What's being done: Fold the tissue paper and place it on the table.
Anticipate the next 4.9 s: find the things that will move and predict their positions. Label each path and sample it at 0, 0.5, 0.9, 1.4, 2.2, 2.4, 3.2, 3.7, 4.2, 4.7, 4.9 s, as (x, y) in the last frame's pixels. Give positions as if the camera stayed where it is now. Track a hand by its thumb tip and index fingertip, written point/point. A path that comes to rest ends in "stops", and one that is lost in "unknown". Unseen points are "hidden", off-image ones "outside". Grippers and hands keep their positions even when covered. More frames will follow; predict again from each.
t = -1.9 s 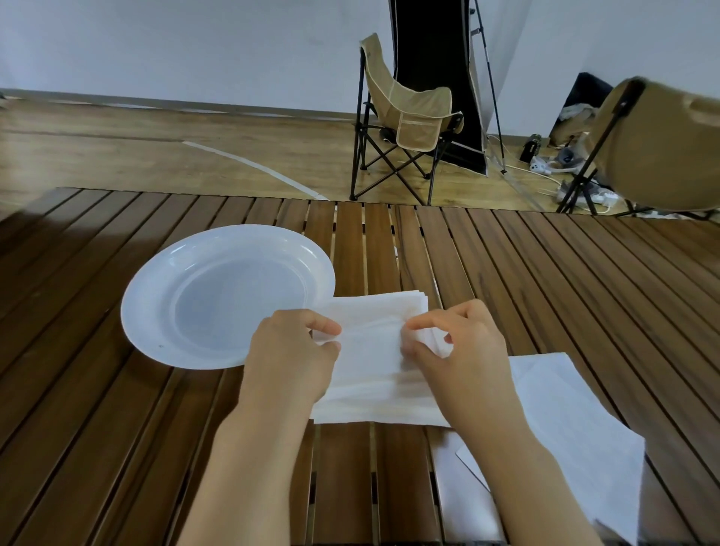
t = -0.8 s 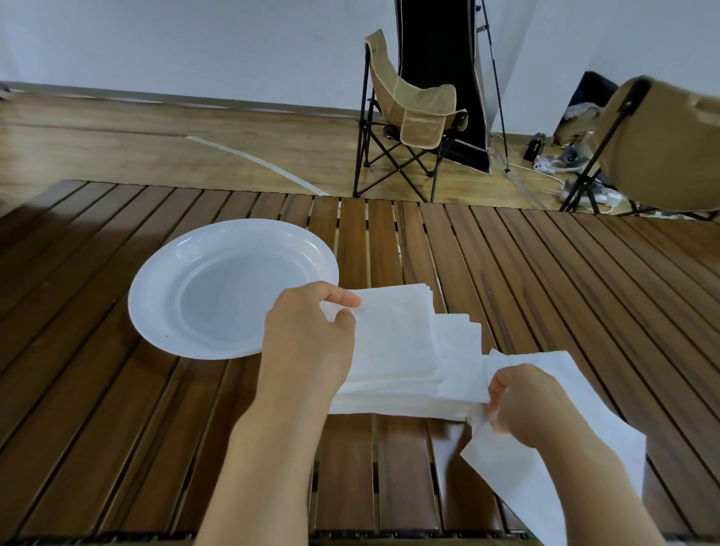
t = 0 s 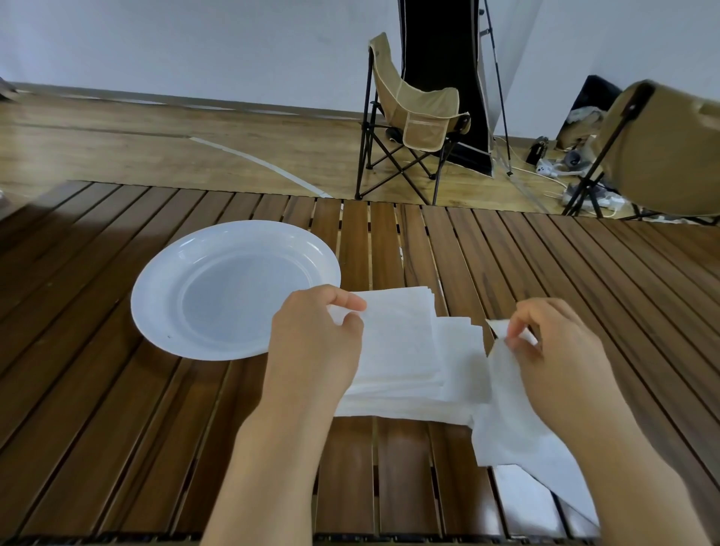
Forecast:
white tissue sheet: (515, 394) (490, 359) (499, 365) (495, 356) (501, 357) (504, 365) (482, 299) (475, 294) (481, 296) (449, 295) (446, 302)
left hand: (354, 298)/(362, 290) (409, 307)/(421, 308) (395, 306)/(408, 304) (390, 309)/(403, 306) (385, 311)/(398, 307) (384, 310)/(397, 306) (431, 298)/(412, 270) (433, 286)/(425, 276) (433, 288)/(430, 277) (416, 281)/(410, 257) (404, 272)/(398, 255)
right hand: (514, 333)/(512, 335) (464, 328)/(475, 289) (541, 362)/(531, 326) (480, 377)/(512, 347) (496, 381)/(507, 377) (520, 371)/(519, 373) (509, 288)/(506, 273) (476, 298)/(506, 246) (478, 302)/(485, 272) (478, 281)/(485, 275) (486, 283)/(483, 278)

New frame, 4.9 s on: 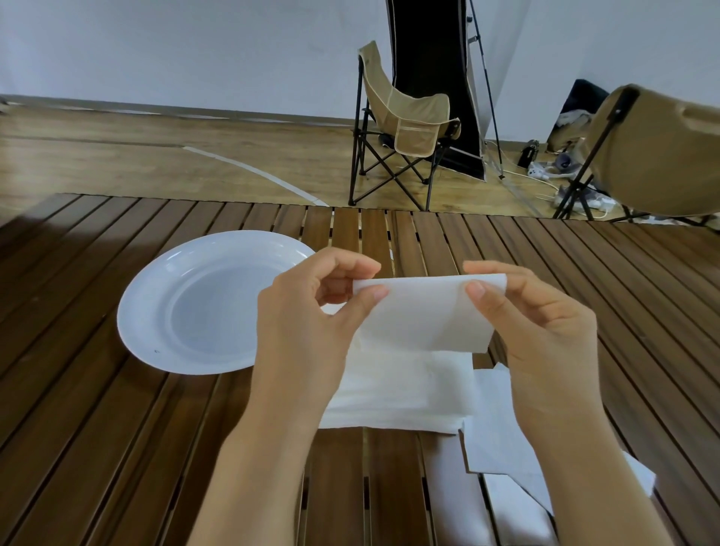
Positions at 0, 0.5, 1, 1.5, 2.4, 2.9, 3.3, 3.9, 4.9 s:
white tissue sheet: (428, 313) (426, 315) (399, 320) (366, 324) (368, 335) (364, 334) (364, 336) (366, 338) (377, 339)
white tissue sheet: (497, 428) (497, 428) (497, 428) (497, 428) (497, 428) (497, 428) (497, 428) (497, 428) (539, 430)
left hand: (387, 283)/(380, 266) (373, 279)/(375, 282) (352, 256)/(340, 257) (322, 297)/(320, 300) (324, 321)/(328, 301) (327, 329)/(333, 296) (326, 327)/(333, 296) (333, 326)/(335, 295) (365, 338)/(376, 325)
right hand: (469, 292)/(467, 287) (468, 284)/(461, 285) (448, 294)/(455, 293) (409, 318)/(401, 309) (409, 331)/(398, 321) (403, 339)/(395, 306) (405, 341)/(401, 308) (406, 345)/(401, 311) (492, 417)/(488, 410)

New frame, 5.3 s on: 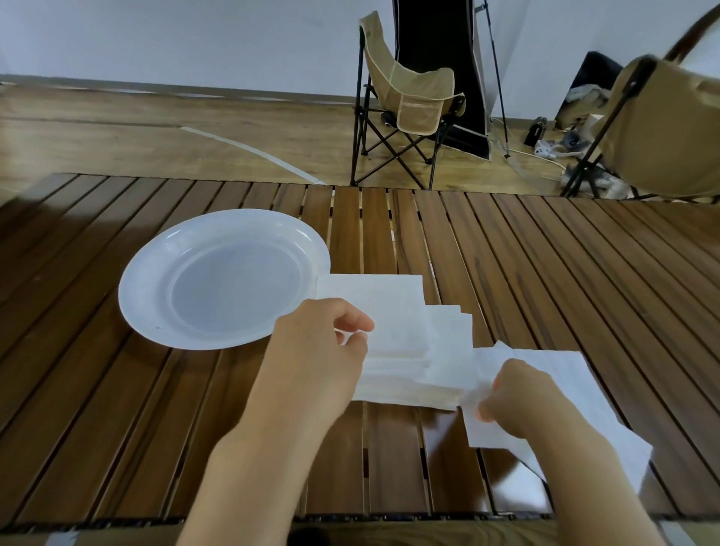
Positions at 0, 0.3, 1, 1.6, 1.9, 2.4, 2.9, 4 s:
white tissue sheet: (546, 396) (536, 385) (496, 327) (488, 299) (493, 267) (434, 311) (381, 301) (386, 278)
white tissue sheet: (628, 456) (603, 435) (527, 408) (496, 390) (489, 391) stops
left hand: (356, 320)/(371, 316) (331, 315)/(345, 313) (339, 311)/(351, 307) (342, 311)/(355, 304) (342, 305)/(356, 296) (407, 292)/(376, 215) (370, 267)/(367, 244) (340, 239)/(338, 249)
right hand: (488, 405)/(493, 398) (481, 397)/(490, 399) (502, 315)/(507, 320) (498, 297)/(495, 304) (512, 276)/(506, 277) (466, 286)/(437, 283) (463, 258)/(438, 256) (452, 264)/(455, 260)

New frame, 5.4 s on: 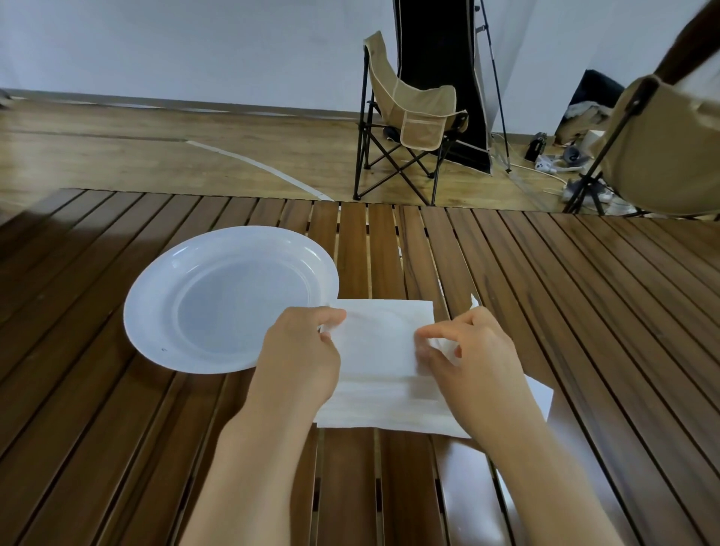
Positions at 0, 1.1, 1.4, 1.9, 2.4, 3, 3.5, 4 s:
white tissue sheet: (531, 400) (487, 380) (482, 376) (516, 282) (475, 304) (433, 319) (424, 314) (444, 312)
left hand: (324, 320)/(341, 296) (332, 316)/(350, 309) (334, 315)/(349, 308) (344, 312)/(355, 296) (423, 333)/(391, 216) (393, 285)/(396, 265) (390, 292)/(378, 263) (376, 271)/(374, 271)
right hand: (422, 337)/(413, 334) (469, 359)/(483, 349) (466, 379)/(482, 343) (527, 289)/(529, 287) (505, 282)/(498, 273) (477, 305)/(452, 282) (477, 297)/(477, 295) (497, 277)/(489, 284)

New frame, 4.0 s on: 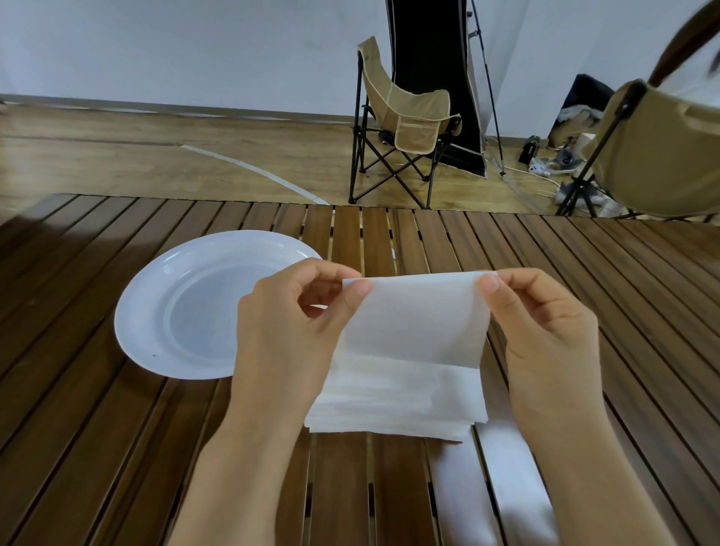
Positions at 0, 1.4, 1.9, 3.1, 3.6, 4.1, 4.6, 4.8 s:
white tissue sheet: (414, 319) (408, 325) (390, 332) (378, 342) stops
left hand: (366, 276)/(364, 276) (354, 269)/(326, 271) (344, 271)/(329, 261) (338, 324)/(342, 298) (328, 326)/(320, 336) (332, 319)/(332, 330) (337, 328)/(317, 341) (339, 325)/(321, 342)
right hand: (485, 281)/(478, 287) (461, 301)/(461, 298) (452, 302)/(443, 305) (418, 341)/(422, 310) (430, 340)/(432, 335) (439, 334)/(449, 328) (445, 345)/(448, 363) (444, 342)/(442, 362)

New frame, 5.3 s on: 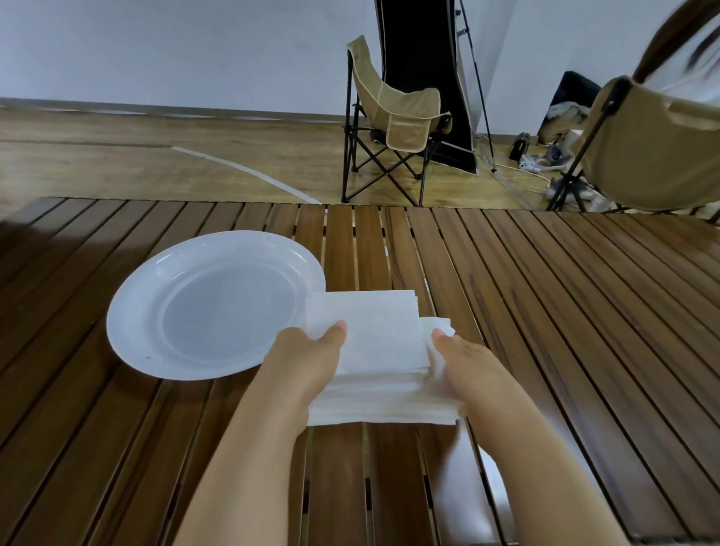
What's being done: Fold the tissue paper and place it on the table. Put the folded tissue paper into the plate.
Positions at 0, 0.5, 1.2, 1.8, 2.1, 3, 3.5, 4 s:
white tissue sheet: (367, 331) (366, 335) (364, 337) (352, 305) (350, 316) hidden hidden hidden
stack of folded white tissues: (368, 343) (365, 346) (362, 347) (348, 321) (347, 336) (226, 454) (232, 431) (248, 430)
left hand: (339, 317)/(319, 333) (322, 322)/(317, 342) (339, 325)/(313, 316) (324, 285)/(312, 285) (317, 308)/(289, 282) unknown
right hand: (437, 328)/(436, 335) (426, 316)/(420, 326) (388, 339)/(412, 308) (394, 317)/(402, 300) (389, 330)/(391, 316) (258, 455)/(282, 405) (267, 450)/(312, 394) (278, 448)/(300, 396)

